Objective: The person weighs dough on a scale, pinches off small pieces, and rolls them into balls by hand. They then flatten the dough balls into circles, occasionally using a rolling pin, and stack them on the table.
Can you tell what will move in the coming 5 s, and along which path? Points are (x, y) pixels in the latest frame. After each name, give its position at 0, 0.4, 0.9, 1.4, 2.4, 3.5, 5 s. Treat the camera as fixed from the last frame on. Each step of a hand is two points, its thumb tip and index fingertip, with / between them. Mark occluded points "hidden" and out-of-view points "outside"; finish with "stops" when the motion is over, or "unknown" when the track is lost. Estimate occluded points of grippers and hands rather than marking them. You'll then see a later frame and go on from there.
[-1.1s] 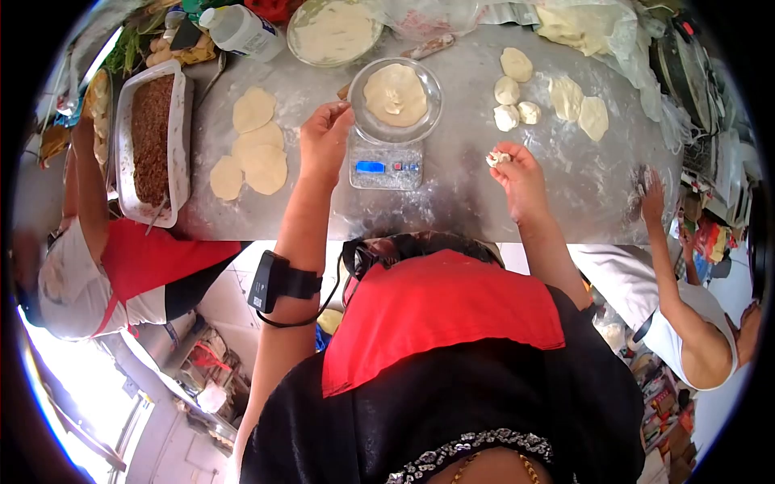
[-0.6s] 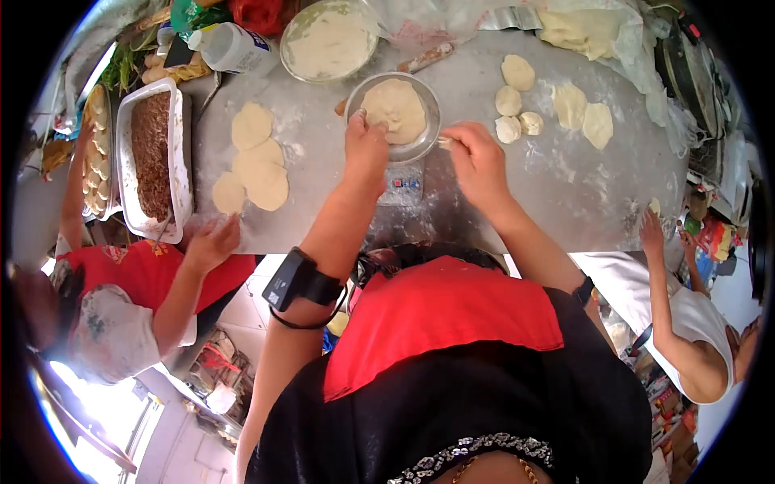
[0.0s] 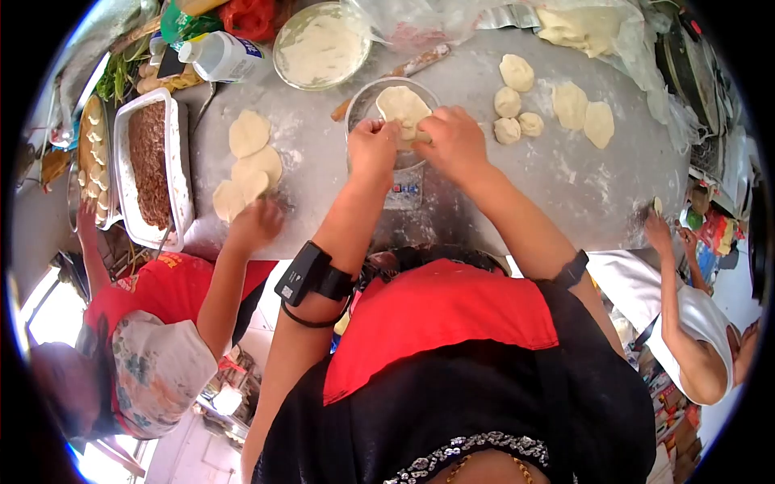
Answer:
large flattened dough piece: (403, 113) (402, 109) (405, 114) (400, 114) (481, 195) (478, 202) (470, 213)
left hand: (396, 123)/(392, 127) (401, 107)/(397, 105) (404, 113)/(400, 105) (398, 114)/(399, 100) (500, 227)/(505, 216) (517, 173)/(511, 145) (470, 215)/(466, 208)
right hand: (427, 139)/(427, 131) (421, 132)/(423, 130) (448, 113)/(438, 107) (421, 116)/(419, 107) (504, 217)/(504, 194) (570, 201)/(569, 194) (483, 210)/(478, 201)

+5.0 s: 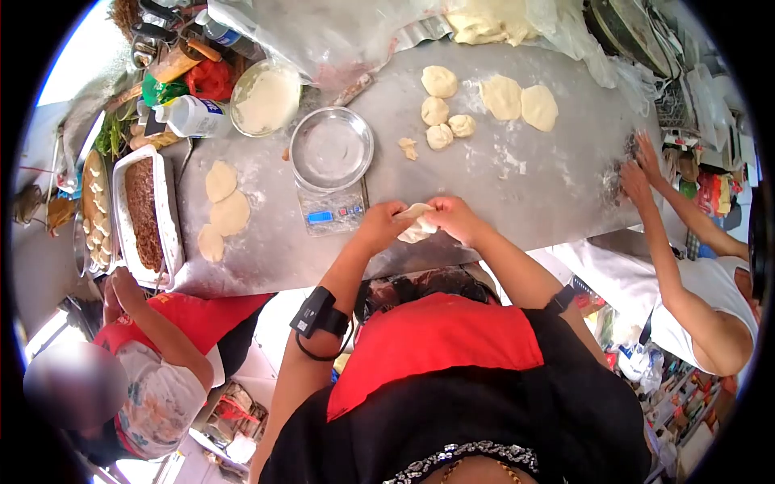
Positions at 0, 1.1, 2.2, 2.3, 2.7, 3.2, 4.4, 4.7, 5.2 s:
large flattened dough piece: (417, 223) (325, 146) (324, 146) (336, 140) (341, 182) (292, 221) (419, 211) (436, 215) (439, 217)
round metal plate: (331, 149) (331, 149) (327, 143) (339, 137) (347, 143) (328, 167) (302, 169) stops
wooden rolling pin: (339, 102) (339, 102) (339, 102) (339, 102) (339, 102) (339, 102) (467, 169) (498, 188) (522, 174)
small dough ball: (440, 137) (440, 137) (440, 137) (440, 137) (440, 137) (440, 137) (440, 137) (441, 135) (396, 71)
left hand: (410, 222)/(408, 217) (282, 216)/(280, 210) (273, 165)/(275, 157) (266, 160)/(274, 153) (288, 170)/(338, 155) (263, 222)/(288, 201) (413, 205)/(414, 192) (453, 182)/(456, 155) (440, 201)/(432, 190)
right hand: (423, 215)/(420, 209) (418, 225)/(418, 217) (361, 147)/(367, 144) (371, 145)/(375, 142) (401, 144)/(400, 125) (359, 167)/(366, 158) (476, 207)/(485, 200) (505, 227)/(512, 223) (538, 209)/(545, 207)

